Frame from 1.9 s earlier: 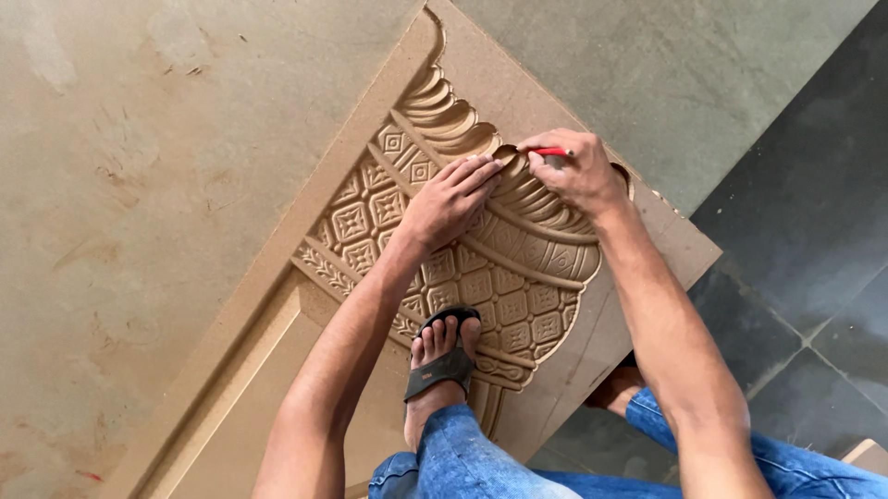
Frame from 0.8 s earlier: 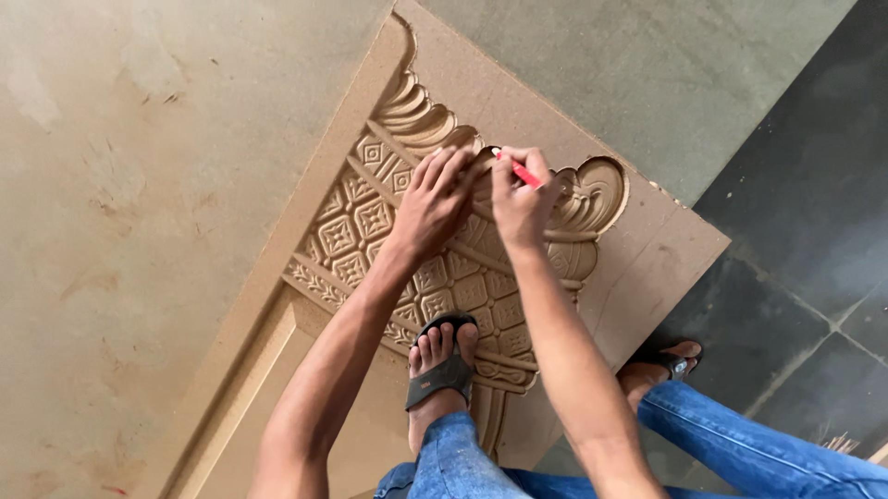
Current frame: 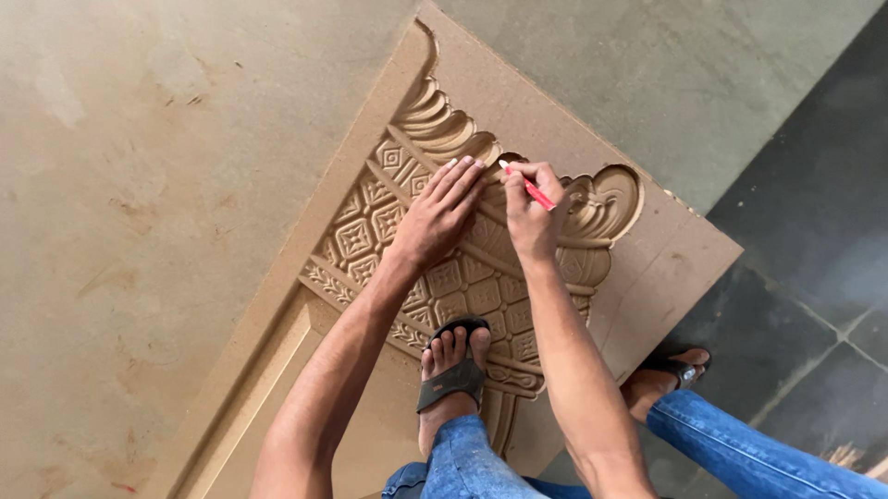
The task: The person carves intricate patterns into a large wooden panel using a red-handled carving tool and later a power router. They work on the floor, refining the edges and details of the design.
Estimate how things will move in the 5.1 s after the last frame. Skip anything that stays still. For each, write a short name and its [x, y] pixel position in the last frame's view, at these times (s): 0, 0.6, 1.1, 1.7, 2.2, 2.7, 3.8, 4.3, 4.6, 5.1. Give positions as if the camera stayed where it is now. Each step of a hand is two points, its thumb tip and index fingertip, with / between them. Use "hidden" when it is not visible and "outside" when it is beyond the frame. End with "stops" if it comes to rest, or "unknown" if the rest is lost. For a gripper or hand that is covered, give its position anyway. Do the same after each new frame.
red pencil-like tool: [531, 189] [527, 187] [525, 184] [520, 196] stops

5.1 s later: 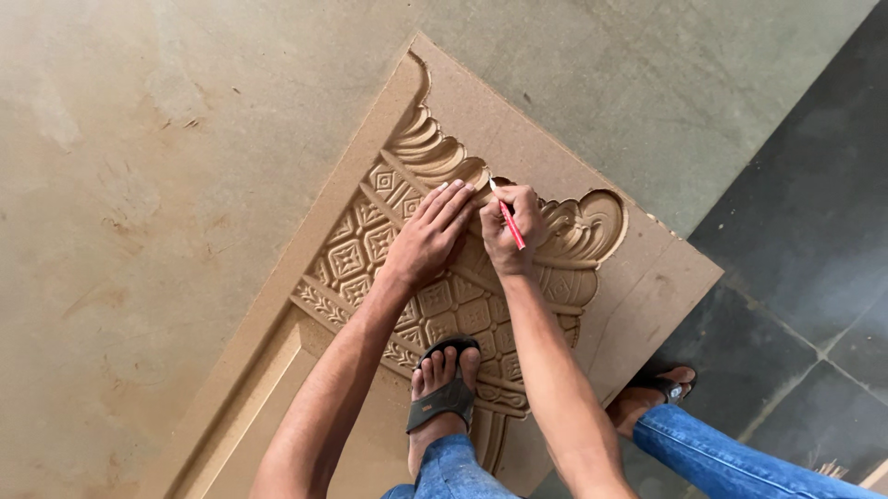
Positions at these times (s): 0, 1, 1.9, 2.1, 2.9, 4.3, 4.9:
red pencil-like tool: [509, 218] [512, 215] [516, 212] [513, 212] [518, 211] [530, 192] [532, 190]
right hand: [495, 193]/[501, 189] [491, 179]/[499, 177] [496, 188]/[507, 192] [496, 186]/[506, 190] [499, 185]/[507, 185] [507, 176]/[509, 172] [507, 173]/[510, 169]

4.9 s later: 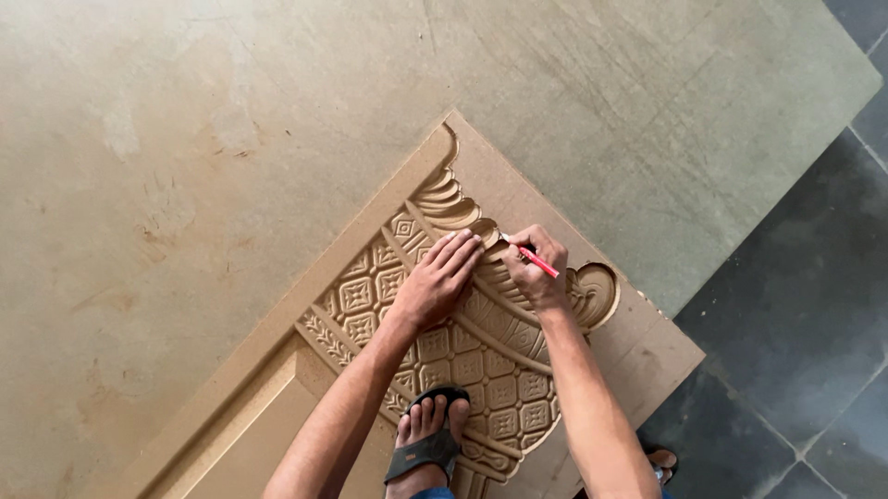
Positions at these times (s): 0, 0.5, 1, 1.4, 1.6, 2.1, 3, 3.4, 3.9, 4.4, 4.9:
red pencil-like tool: [534, 258] [528, 255] [528, 256] [533, 259] [531, 254] [533, 251] [530, 237] [530, 229] [530, 218] [521, 213] [522, 210]
right hand: [514, 240]/[517, 237] [507, 239]/[511, 235] [506, 239]/[511, 234] [512, 242]/[515, 239] [509, 239]/[512, 236] [509, 236]/[512, 233] [504, 228]/[507, 224] [504, 221]/[505, 218] [502, 220]/[500, 215] stops

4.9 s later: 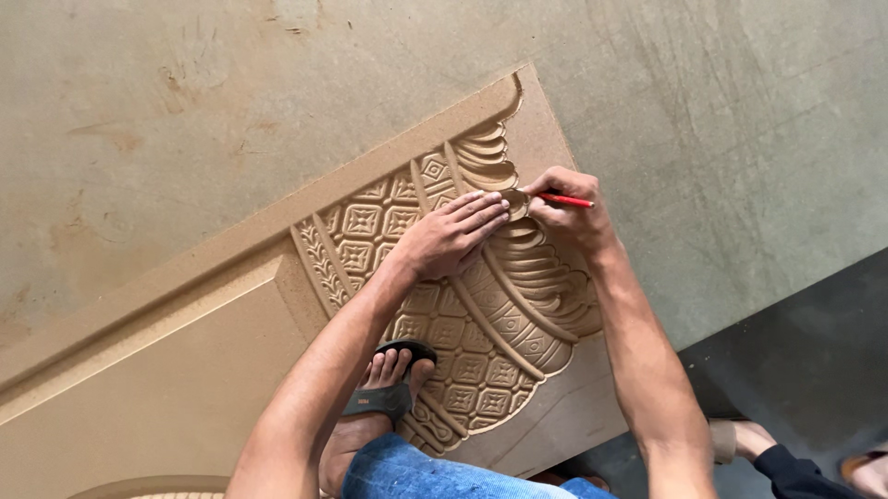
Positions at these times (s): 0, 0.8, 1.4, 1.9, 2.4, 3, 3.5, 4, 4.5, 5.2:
red pencil-like tool: [561, 198] [568, 202] [550, 205] [556, 204] [541, 242] [541, 235] [541, 237] [543, 238] [551, 233] [529, 232]
left hand: [481, 241]/[506, 211] [480, 244]/[506, 212] [481, 248]/[506, 213] [478, 250]/[504, 216] [492, 219]/[521, 172] [511, 215]/[537, 177] [501, 225]/[529, 191] [495, 225]/[521, 188] [458, 212]/[481, 174] [464, 228]/[486, 191]
right hand: [533, 200]/[530, 192] [534, 201]/[534, 192] [522, 208]/[523, 198] [532, 203]/[527, 194] [542, 205]/[545, 182] [544, 213]/[552, 184] [545, 214]/[554, 185] [550, 212]/[558, 179] [549, 214]/[557, 190] [520, 204]/[529, 202]

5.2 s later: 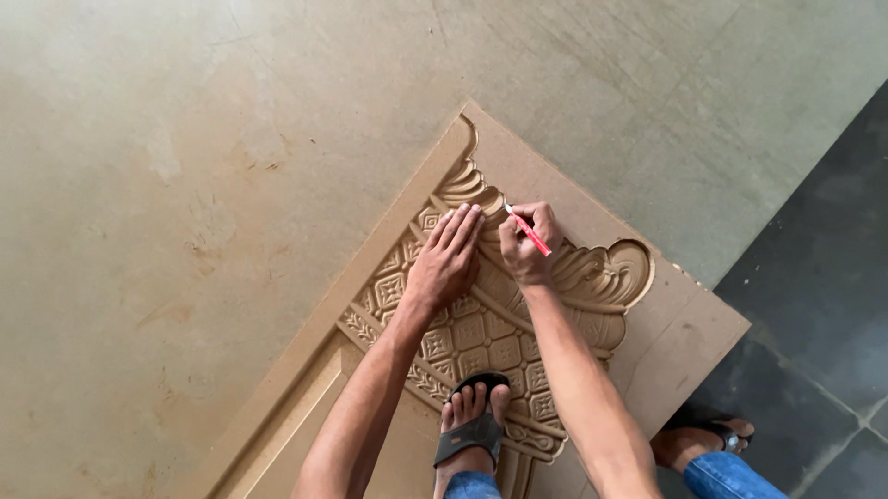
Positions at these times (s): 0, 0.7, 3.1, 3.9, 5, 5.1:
red pencil-like tool: [530, 233] [527, 237] outside outside outside outside
left hand: [473, 254]/[477, 215] [473, 254]/[478, 216] outside outside outside outside
right hand: [511, 213]/[518, 208] [510, 212]/[516, 209] outside outside outside outside

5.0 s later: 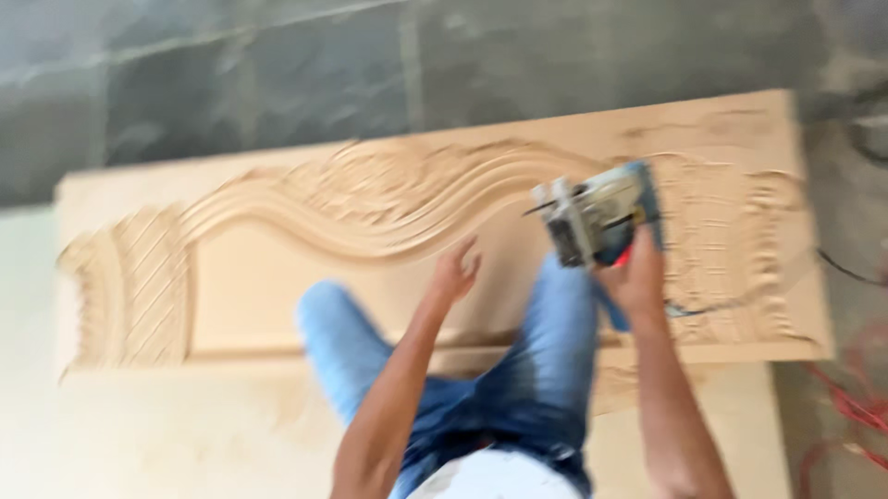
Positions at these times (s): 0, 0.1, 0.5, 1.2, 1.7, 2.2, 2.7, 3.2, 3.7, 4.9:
red pencil-like tool: [626, 254] [598, 248] [483, 248] [451, 285] [340, 296] [336, 255] [347, 247] [266, 309] [286, 254] [749, 375]
blue corded jigsaw: [605, 218] [573, 214] [462, 228] [438, 278] [425, 277] [425, 277] [425, 277] [457, 283] [768, 439] outside
left hand: [487, 251]/[481, 231] [463, 261]/[457, 241] [444, 282]/[439, 262] [412, 296]/[407, 288] [331, 325]/[323, 305] [283, 296]/[283, 288] [356, 251]/[374, 252] [281, 314]/[303, 310] [307, 258]/[316, 273] [747, 366]/[774, 357]
right hand: [588, 255]/[623, 220] [557, 253]/[590, 220] [464, 253]/[485, 222] [429, 281]/[443, 251] [319, 292]/[318, 293] [318, 255]/[313, 245] [454, 246]/[462, 240] [475, 260]/[480, 262] [735, 414]/[773, 435] [875, 455]/outside

